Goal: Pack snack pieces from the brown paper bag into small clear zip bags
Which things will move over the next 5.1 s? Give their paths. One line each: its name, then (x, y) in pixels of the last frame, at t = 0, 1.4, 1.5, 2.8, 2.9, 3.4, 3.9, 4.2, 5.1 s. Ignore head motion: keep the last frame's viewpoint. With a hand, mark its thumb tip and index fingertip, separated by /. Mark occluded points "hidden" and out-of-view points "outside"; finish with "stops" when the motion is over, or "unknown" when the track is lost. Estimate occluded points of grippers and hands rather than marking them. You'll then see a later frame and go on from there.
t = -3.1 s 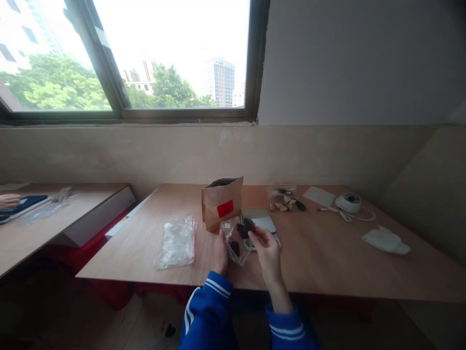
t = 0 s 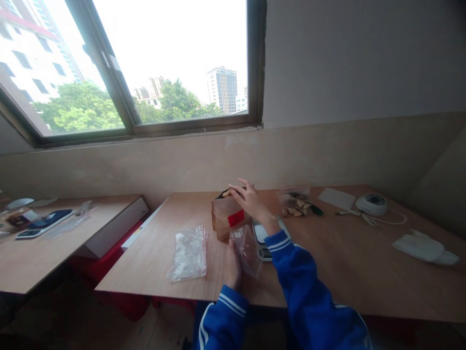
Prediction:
small clear zip bag: (246, 251) (245, 251) (245, 253) (193, 247) (193, 247) (193, 247) hidden hidden hidden
small clear zip bag: (296, 208) (296, 208) (296, 208) (292, 206) (293, 206) (308, 208) (279, 258) (257, 247) (249, 260)
left hand: (231, 238)/(246, 243) (226, 246)/(239, 247) (226, 243)/(236, 246) (190, 250)/(180, 238) (197, 256)/(196, 245) (231, 249)/(229, 237) (270, 264)/(271, 264) (273, 268)/(270, 263) (255, 266)/(259, 276)
right hand: (232, 192)/(228, 186) (264, 261)/(260, 258) (264, 264)/(261, 261) (295, 214)/(289, 202) (295, 215)/(290, 206) (326, 207)/(321, 208) (301, 248)/(305, 242) (268, 258)/(265, 256) (261, 270)/(257, 276)

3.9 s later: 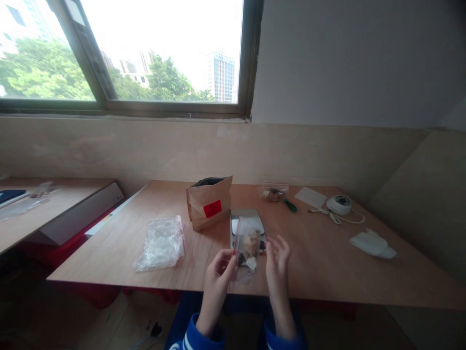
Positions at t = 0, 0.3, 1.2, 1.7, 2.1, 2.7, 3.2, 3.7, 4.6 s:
small clear zip bag: (248, 251) (227, 240) (217, 252) (244, 255) (238, 264) (215, 260) (222, 262) (225, 266) (225, 266)
left hand: (238, 256)/(239, 256) (240, 260)/(239, 255) (223, 257)/(226, 267) (229, 270)/(223, 290) (220, 259)/(226, 254) (205, 256)/(210, 247) (211, 257)/(222, 256) (214, 253)/(217, 260) (211, 253)/(215, 256)
right hand: (269, 242)/(275, 236) (237, 250)/(235, 249) (228, 261)/(223, 267) (267, 245)/(267, 245) (259, 244)/(256, 245) (225, 259)/(219, 251) (219, 263)/(221, 243) (223, 262)/(226, 249) (228, 256)/(231, 255)

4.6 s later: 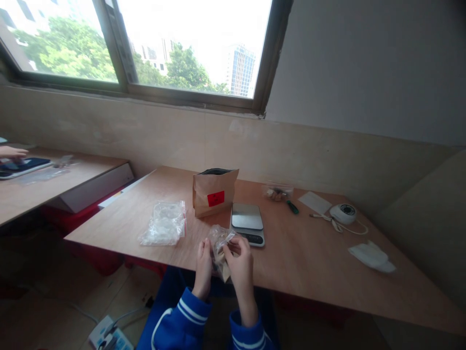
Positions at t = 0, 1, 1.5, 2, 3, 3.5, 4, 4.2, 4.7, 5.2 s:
small clear zip bag: (221, 251) (220, 249) (220, 251) (216, 245) (219, 233) (218, 233) (219, 233) (220, 231) (216, 230) (217, 234)
pale and dark snack pieces: hidden hidden (225, 257) (225, 241) (209, 173) (224, 170) hidden hidden hidden hidden
pale tan snack pieces: hidden hidden hidden (225, 263) (222, 241) (222, 242) (224, 242) (226, 238) stops
left hand: (209, 237)/(213, 241) (211, 238)/(211, 242) (214, 240)/(210, 244) (208, 235)/(217, 233) (210, 230)/(217, 224) (211, 230)/(217, 225) (210, 229)/(217, 224) stops
right hand: (225, 243)/(227, 243) (221, 252)/(221, 237) (217, 257)/(214, 238) (222, 244)/(223, 234) (215, 172)/(210, 172) (218, 171)/(219, 169) (219, 175)/(222, 161) (228, 188)/(224, 183) (231, 236)/(218, 230) (224, 247)/(216, 236)

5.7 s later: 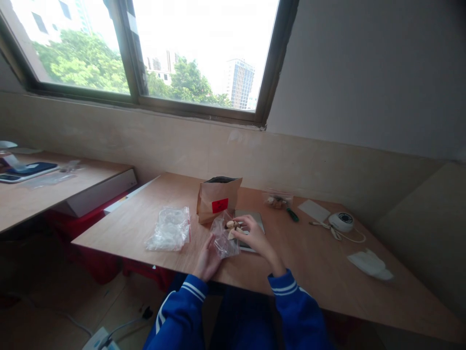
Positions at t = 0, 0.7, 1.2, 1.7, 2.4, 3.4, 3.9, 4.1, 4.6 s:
small clear zip bag: (224, 236) (225, 237) (225, 237) (225, 236) (232, 245) (227, 234) (169, 226) (172, 222) (172, 222)
pale tan snack pieces: (233, 228) (223, 174) hidden hidden hidden hidden hidden hidden hidden
left hand: (216, 234)/(225, 228) (216, 235)/(223, 231) (217, 236)/(223, 231) (217, 233)/(219, 226) (215, 229)/(220, 228) (218, 249)/(217, 239) (165, 238)/(165, 231) (161, 229)/(152, 224) (162, 236)/(167, 227)
right hand: (232, 232)/(232, 222) (220, 177)/(220, 169) (228, 179)/(222, 186) (238, 238)/(242, 230) (241, 251)/(249, 239) (245, 245)/(245, 240) (268, 227)/(266, 224) (267, 208)/(266, 201) (270, 207)/(270, 202)

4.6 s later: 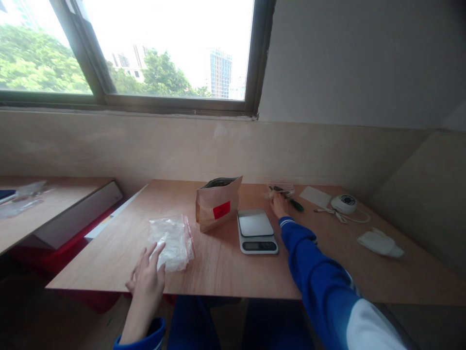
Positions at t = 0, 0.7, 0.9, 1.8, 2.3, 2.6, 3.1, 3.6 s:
small clear zip bag: (278, 193) (261, 191) (236, 232) (234, 269) (234, 263) (240, 268) (260, 261) (239, 245)
left hand: (161, 258)/(166, 245) (219, 261)/(223, 259) (241, 265)/(242, 262) (235, 269)/(234, 277) (243, 265)/(240, 273) (249, 268)/(247, 282) (223, 260)/(233, 276) (224, 234)/(233, 232)
right hand: (273, 201)/(272, 195) (264, 188)/(263, 191) (243, 227)/(240, 229) (233, 268)/(229, 270) (240, 268)/(238, 271) (246, 262)/(249, 268) (279, 246)/(277, 249) (255, 247)/(252, 244)

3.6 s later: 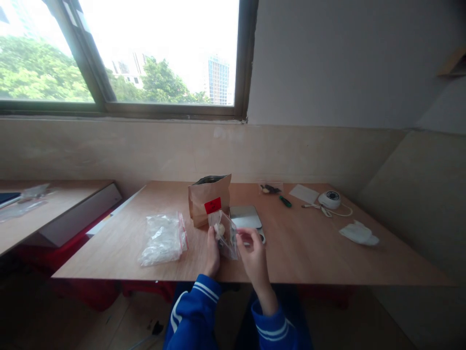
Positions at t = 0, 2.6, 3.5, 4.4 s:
small clear zip bag: (225, 234) (229, 225) (224, 227) (229, 234)
brown snack pieces: hidden (231, 230) (210, 176) hidden
left hand: (213, 226)/(223, 225) (219, 232)/(216, 225) stops
right hand: (238, 235)/(236, 232) (229, 234)/(228, 224) (209, 179)/(202, 174) (216, 179)/(210, 182)

